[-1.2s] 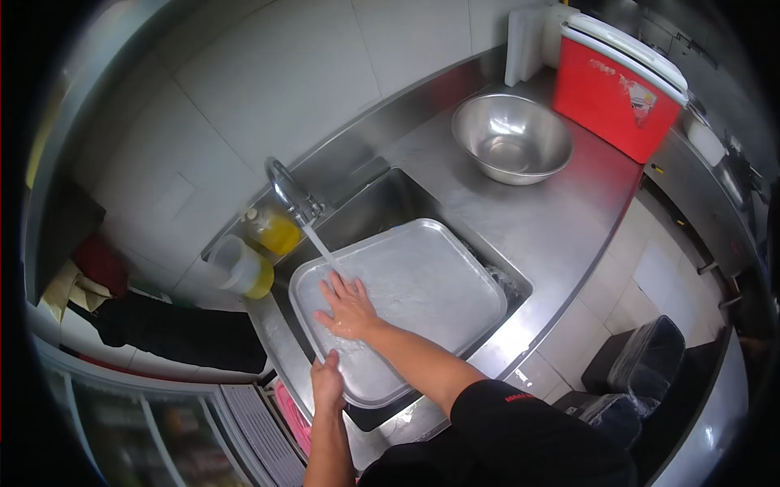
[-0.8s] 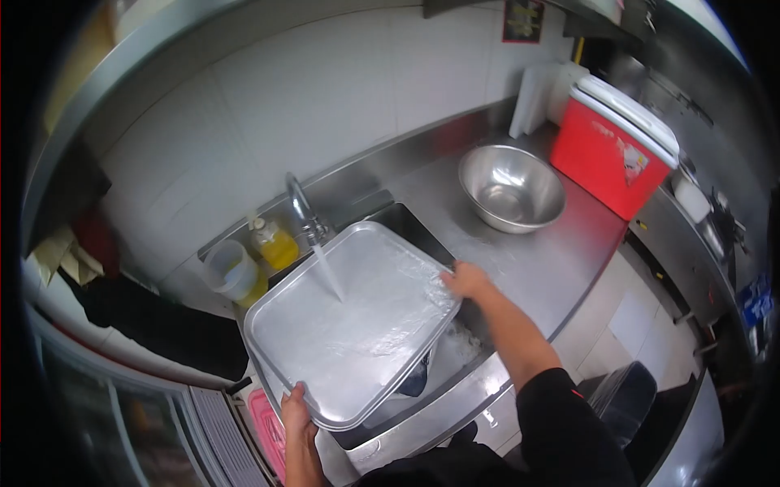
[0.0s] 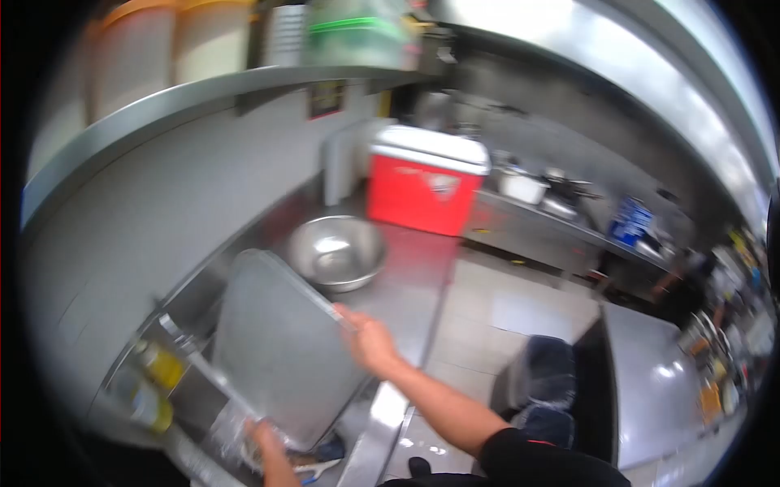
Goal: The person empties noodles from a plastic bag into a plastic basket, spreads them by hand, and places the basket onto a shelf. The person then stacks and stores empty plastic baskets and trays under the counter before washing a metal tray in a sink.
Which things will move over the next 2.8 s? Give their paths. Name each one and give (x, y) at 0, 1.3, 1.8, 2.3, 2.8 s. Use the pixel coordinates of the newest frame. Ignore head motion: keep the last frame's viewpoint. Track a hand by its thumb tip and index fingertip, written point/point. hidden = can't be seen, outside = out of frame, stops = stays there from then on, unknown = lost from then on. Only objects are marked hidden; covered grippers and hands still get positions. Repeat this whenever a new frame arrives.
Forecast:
large metal tray: (286, 347) (378, 378) (509, 376) (631, 424) (652, 420)
left hand: (263, 421)/(250, 414) (271, 378)/(256, 371) (412, 396)/(391, 376) (594, 410)/(591, 405) (623, 429)/(615, 429)
right hand: (342, 326)/(336, 309) (469, 385)/(475, 365) (566, 380)/(570, 375) (665, 428)/(670, 429) (640, 455)/(638, 457)

